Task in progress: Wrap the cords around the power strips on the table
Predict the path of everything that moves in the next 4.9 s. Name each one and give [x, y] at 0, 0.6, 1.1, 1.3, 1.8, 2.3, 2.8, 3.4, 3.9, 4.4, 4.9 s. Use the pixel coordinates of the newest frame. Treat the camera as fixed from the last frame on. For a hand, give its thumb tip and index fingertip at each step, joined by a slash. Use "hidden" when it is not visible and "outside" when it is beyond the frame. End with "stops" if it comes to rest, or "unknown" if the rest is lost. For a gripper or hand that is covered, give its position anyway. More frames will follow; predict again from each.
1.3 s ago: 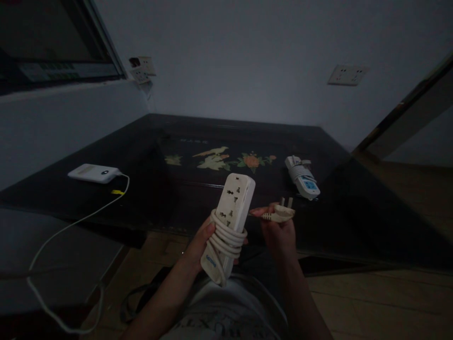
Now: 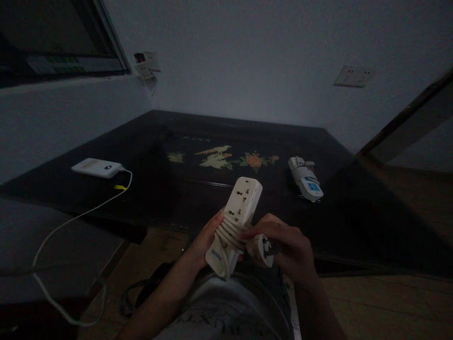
cream power strip with wrapped cord: [234, 226] [241, 231] [243, 229] [242, 226] [239, 221] [231, 216] [229, 214] [239, 215] stops
left hand: [225, 214]/[237, 209] [237, 222]/[244, 214] [242, 231]/[242, 210] [246, 233]/[239, 207] [243, 229]/[234, 205] [231, 217]/[231, 206] [219, 210]/[238, 207] [244, 226]/[232, 197] stops
right hand: [259, 249]/[247, 237] [256, 225]/[263, 220] [261, 212]/[253, 217] [262, 210]/[255, 217] [263, 209]/[257, 217] [261, 224]/[258, 220] [275, 218]/[282, 208] [258, 202]/[250, 195] [255, 207]/[243, 200] [257, 211]/[242, 200] [254, 207]/[243, 198]

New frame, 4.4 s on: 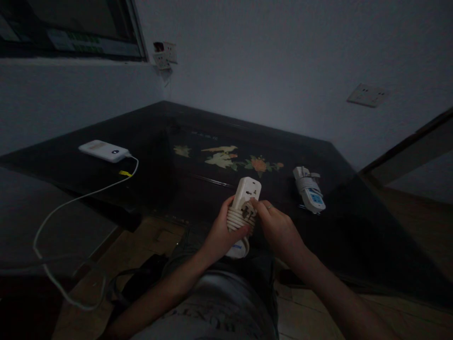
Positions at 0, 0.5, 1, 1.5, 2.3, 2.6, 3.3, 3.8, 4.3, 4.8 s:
cream power strip with wrapped cord: [243, 215] [242, 216] [245, 216] [246, 215] [244, 211] [246, 210] [248, 215] [256, 225] [256, 206] [265, 209]
left hand: [251, 227]/[238, 198] [251, 226]/[239, 198] [254, 226]/[242, 198] [253, 221]/[243, 196] [251, 217]/[241, 192] [252, 220]/[244, 192] [254, 227]/[248, 195] [242, 211]/[250, 199] [241, 208]/[231, 190] [268, 190]/[265, 184]
right hand: [262, 216]/[248, 202] [260, 211]/[249, 201] [263, 218]/[249, 206] [264, 212]/[248, 200] [256, 215]/[255, 196] [266, 210]/[262, 197] [267, 210]/[260, 197] [279, 206]/[277, 203] [283, 212]/[280, 210] [270, 228]/[272, 216]

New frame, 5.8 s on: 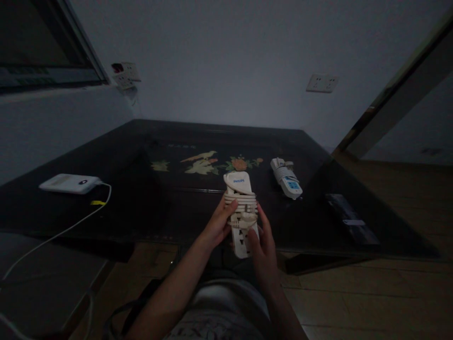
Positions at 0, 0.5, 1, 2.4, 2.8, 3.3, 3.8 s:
cream power strip with wrapped cord: [243, 212] [243, 215] [246, 218] [245, 213] [245, 212] [251, 201] [266, 179]
left hand: [239, 200]/[238, 190] [245, 211]/[239, 192] [249, 215]/[242, 193] [251, 211]/[237, 194] [249, 213]/[236, 193] [254, 207]/[235, 183] [271, 182]/[259, 164]
right hand: [250, 227]/[258, 206] [245, 232]/[257, 205] [246, 233]/[260, 203] [252, 221]/[257, 202] [251, 224]/[257, 203] [259, 210]/[264, 192] unknown

